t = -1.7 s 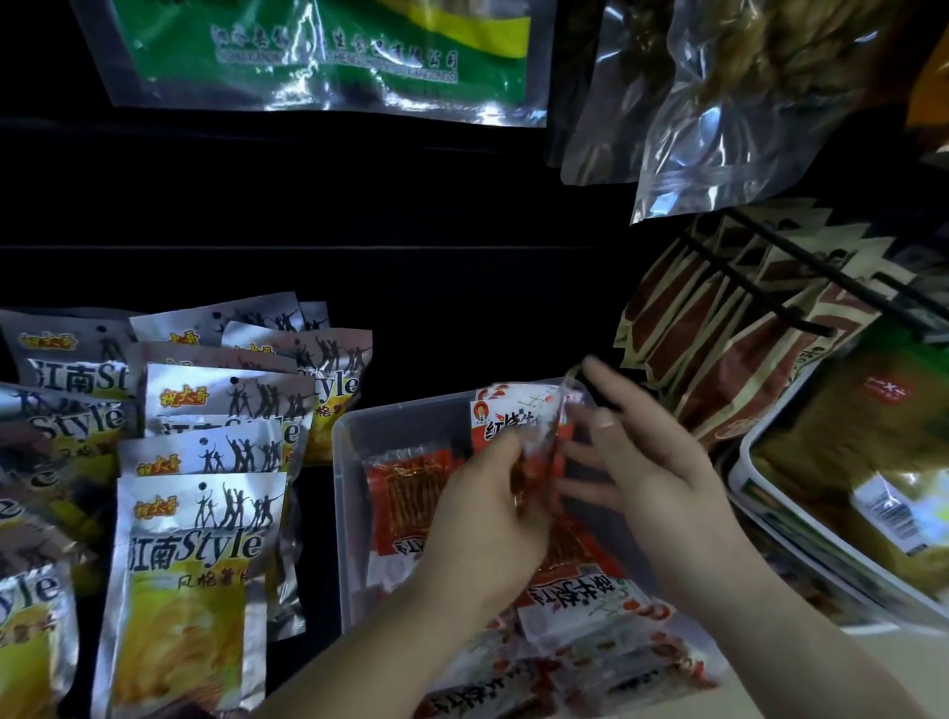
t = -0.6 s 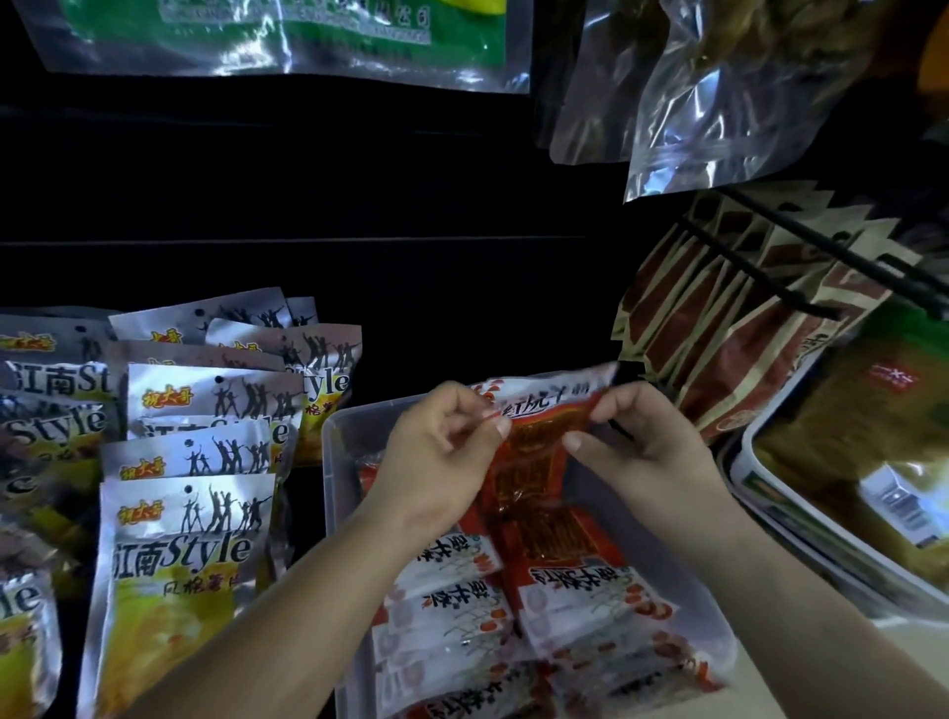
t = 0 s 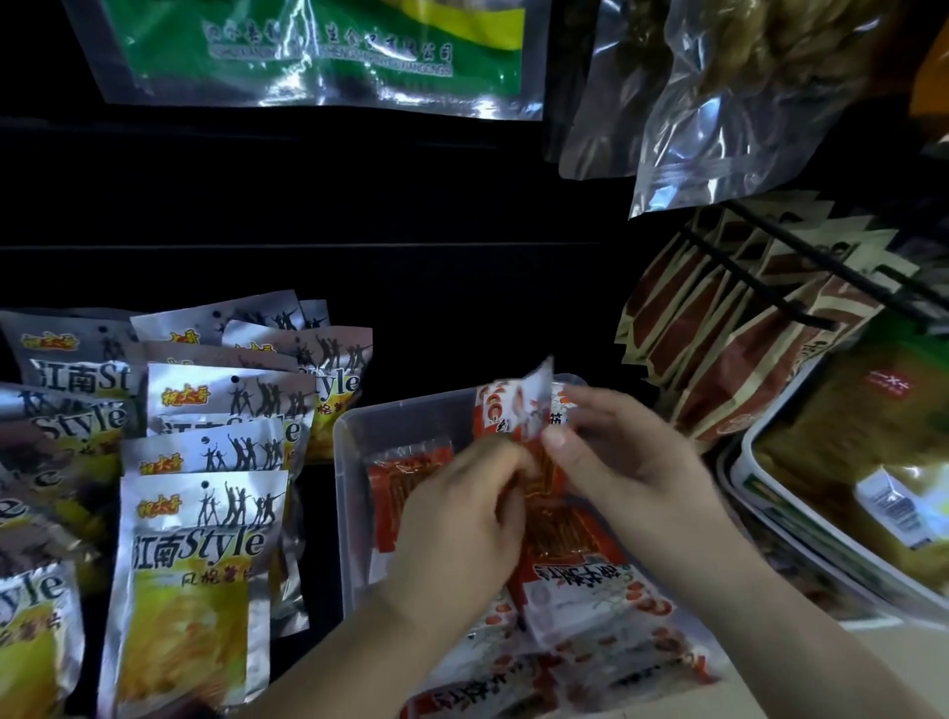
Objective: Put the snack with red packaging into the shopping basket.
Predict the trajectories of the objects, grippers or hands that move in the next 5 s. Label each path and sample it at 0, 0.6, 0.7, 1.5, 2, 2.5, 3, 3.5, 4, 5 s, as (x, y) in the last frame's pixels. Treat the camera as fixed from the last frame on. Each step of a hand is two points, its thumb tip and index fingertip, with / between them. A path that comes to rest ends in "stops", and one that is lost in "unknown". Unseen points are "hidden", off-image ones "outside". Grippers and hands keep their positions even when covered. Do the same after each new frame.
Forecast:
red and white snack packet: (522, 430) (581, 485) (585, 486) (550, 458) (559, 550) stops
red and white snack packet: hidden (516, 414) (516, 414) (516, 414) (534, 455) (599, 423) (590, 470) (549, 464) (594, 534) (582, 433)
left hand: (517, 486)/(537, 469) (552, 515)/(550, 418) (555, 543)/(558, 431) (513, 476)/(530, 434) (491, 439)/(491, 444) (534, 407)/(522, 395) (568, 535)/(570, 420) (530, 512)/(548, 498) (549, 500)/(559, 448) (533, 472)/(555, 464)
right hand: (558, 446)/(553, 404) (598, 454)/(589, 417) (604, 457)/(601, 407) (579, 427)/(583, 440) (590, 462)/(582, 447) (607, 408)/(636, 409) (600, 440)/(612, 375) (589, 512)/(584, 446) (604, 495)/(586, 423) (624, 439)/(664, 334)

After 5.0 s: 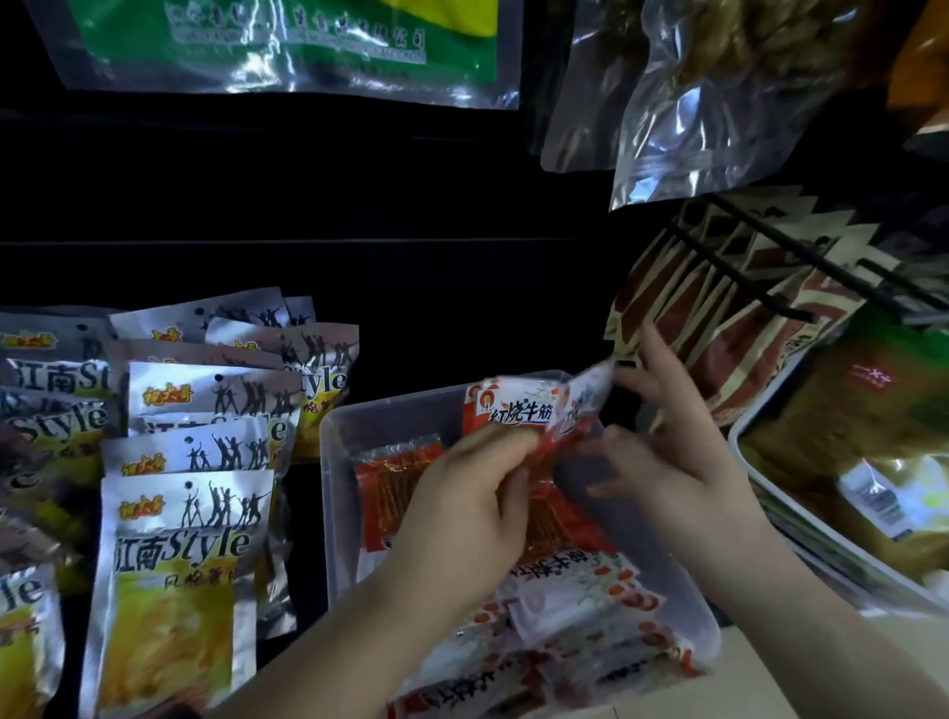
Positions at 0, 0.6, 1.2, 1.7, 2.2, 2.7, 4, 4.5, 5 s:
red and white snack packet: (564, 422) (537, 530) (540, 528) (540, 528) (540, 528) (540, 528) (540, 528) hidden hidden
red and white snack packet: (507, 412) (518, 444) (536, 415) (555, 496) (558, 467) (560, 456) (549, 433) (541, 515) (563, 562)
red and white snack packet: hidden hidden hidden (492, 407) (492, 407) (492, 407) (492, 407) (522, 440) (548, 419)
left hand: (519, 464)/(541, 455) (483, 437)/(478, 410) (498, 387)/(501, 388) (527, 485)/(532, 412) (542, 540)/(540, 437) (572, 552)/(586, 531) (510, 452)/(529, 446) (501, 432)/(488, 434) (509, 393)/(508, 392)
right hand: (609, 430)/(647, 325) (590, 527)/(550, 463) (579, 428)/(593, 400) (587, 479)/(575, 408) (587, 560)/(572, 426) (601, 461)/(575, 415) (573, 443)/(578, 349) (571, 492)/(541, 434) (579, 427)/(594, 399)

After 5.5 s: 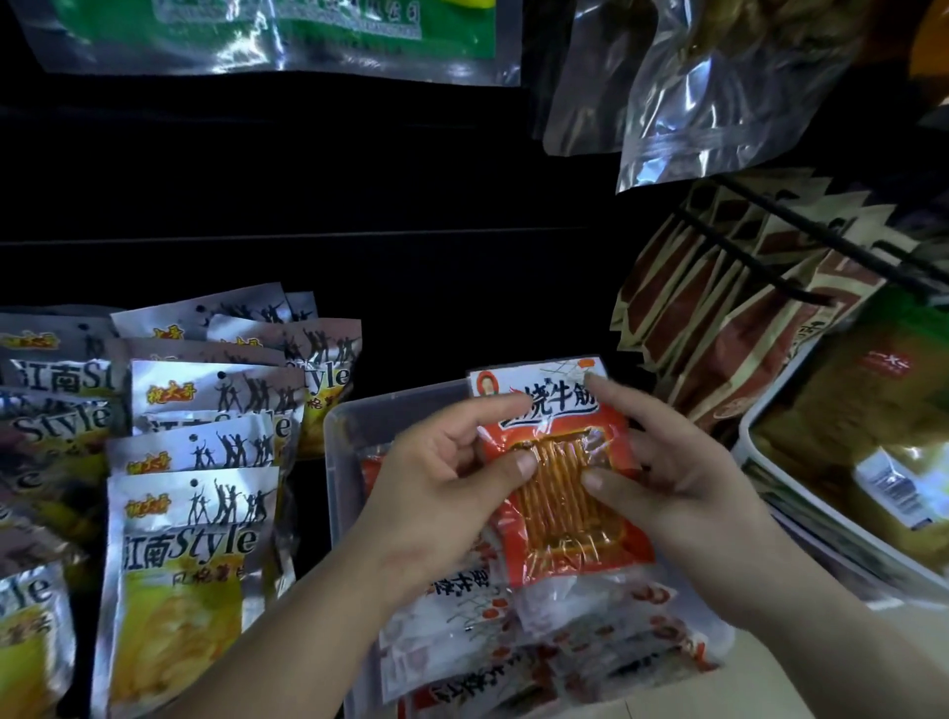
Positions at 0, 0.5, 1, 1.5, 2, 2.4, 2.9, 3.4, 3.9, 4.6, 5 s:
red and white snack packet: (556, 486) (558, 448) (571, 494) (573, 442) (550, 449) (552, 486) (556, 511) hidden hidden hidden hidden
red and white snack packet: hidden hidden hidden (511, 407) (511, 407) (511, 407) (544, 421) (602, 473) (569, 496) (546, 446) (555, 449)
left hand: (527, 465)/(528, 400) (534, 509)/(542, 439) (545, 464)/(542, 433) (521, 505)/(549, 415) (526, 464)/(547, 445) (476, 442)/(491, 408) (516, 407)/(511, 406) (530, 443)/(525, 437) (542, 517)/(542, 436) (524, 512)/(547, 466) (598, 559)/(594, 516)
right hand: (592, 474)/(583, 394) (582, 505)/(582, 399) (620, 462)/(595, 397) (630, 423)/(632, 333) (581, 472)/(576, 353) (575, 450)/(545, 450) (575, 443)/(566, 404) (583, 449)/(581, 369) (580, 466)/(592, 375) (581, 505)/(584, 397) (593, 463)/(595, 368)

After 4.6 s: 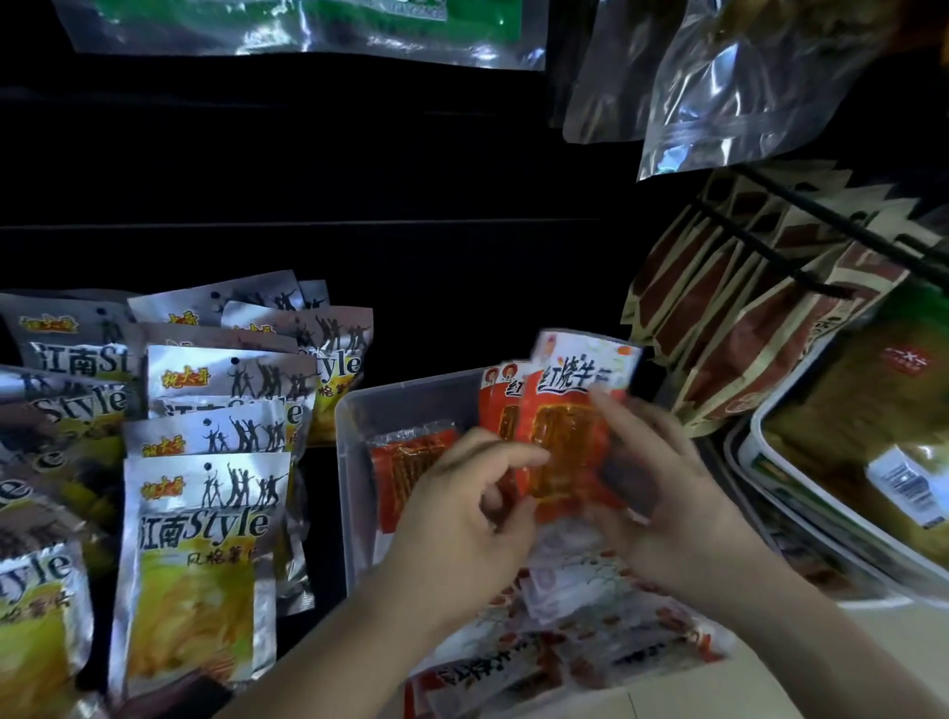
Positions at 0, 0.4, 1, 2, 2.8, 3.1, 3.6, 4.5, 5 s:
red and white snack packet: (566, 430) (576, 433) (566, 472) (540, 471) (589, 489) (589, 489) hidden hidden hidden
red and white snack packet: (507, 403) (507, 403) (507, 403) (507, 403) (555, 386) (553, 439) (576, 503) (553, 428) (571, 494)
left hand: (534, 501)/(559, 456) (608, 549)/(605, 507) (551, 502)/(532, 410) (475, 439)/(495, 401) (511, 366)/(508, 375) (525, 424)/(499, 417) (531, 476)/(538, 404) (551, 534)/(583, 503) (565, 472)/(553, 420)
right hand: (591, 496)/(596, 388) (604, 454)/(608, 360) (598, 467)/(589, 380) (552, 451)/(549, 439) (604, 424)/(601, 399) (590, 436)/(597, 386) (592, 479)/(593, 382) (572, 468)/(558, 410) (616, 464)/(628, 344)

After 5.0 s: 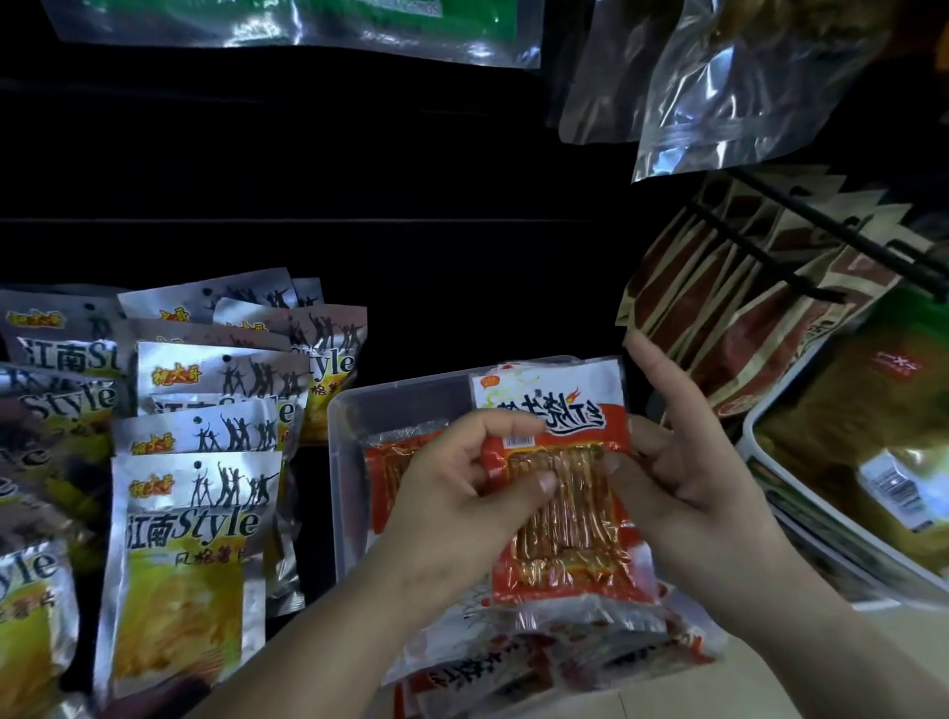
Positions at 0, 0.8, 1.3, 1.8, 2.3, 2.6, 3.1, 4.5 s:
red and white snack packet: (564, 497) (573, 445) (533, 458) (557, 497) (557, 497) hidden hidden hidden
red and white snack packet: (517, 417) (517, 417) (517, 417) (546, 409) (603, 372) (633, 393) (616, 468) (595, 412)
left hand: (559, 474)/(547, 421) (570, 512)/(581, 434) (487, 460)/(513, 420) (514, 406)/(506, 413) (555, 346)/(556, 354) (575, 371)/(531, 358) (577, 472)/(584, 384) (579, 464)/(558, 447)
right hand: (610, 465)/(623, 346) (585, 468)/(583, 377) (553, 440)/(551, 438) (579, 417)/(566, 402) (598, 368)/(618, 364) (632, 384)/(671, 362) (628, 418)/(628, 345) (633, 404)/(653, 336)

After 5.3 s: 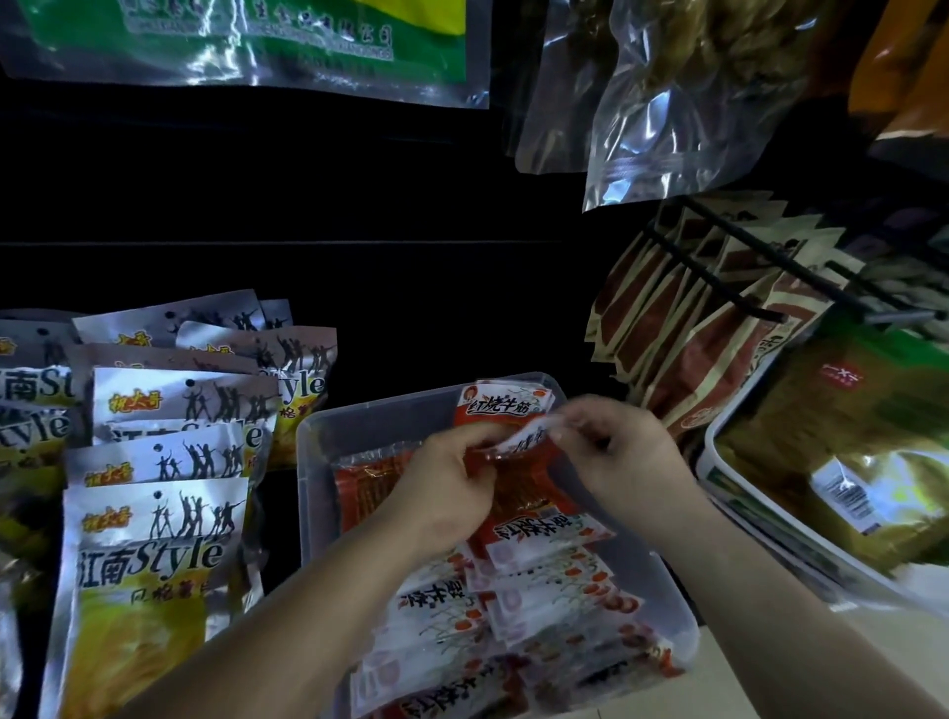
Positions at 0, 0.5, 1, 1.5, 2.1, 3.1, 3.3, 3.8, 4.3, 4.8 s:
red and white snack packet: (519, 452) (520, 501) hidden hidden hidden hidden hidden hidden hidden hidden
red and white snack packet: (504, 406) (512, 422) (565, 432) (554, 493) (518, 456) (550, 457) (529, 426) (512, 458) (520, 515) (520, 515)
red and white snack packet: hidden hidden hidden hidden hidden (490, 406) (490, 406) (490, 406) (516, 428) (541, 395)
left hand: (489, 465)/(518, 437) (483, 425)/(473, 419) (516, 404)/(489, 404) (512, 520)/(534, 466) (506, 510)/(511, 452) (529, 532)/(529, 443) (543, 490)/(541, 422) (469, 460)/(491, 413) (483, 427)/(475, 420) (496, 392)/(488, 399)
right hand: (558, 431)/(544, 415) (562, 432)/(536, 402) (578, 408)/(596, 406) (577, 435)/(584, 373) (552, 526)/(546, 430) (577, 439)/(597, 382) (557, 454)/(554, 376) (538, 451)/(520, 443) (496, 447)/(492, 482) (537, 421)/(548, 409)

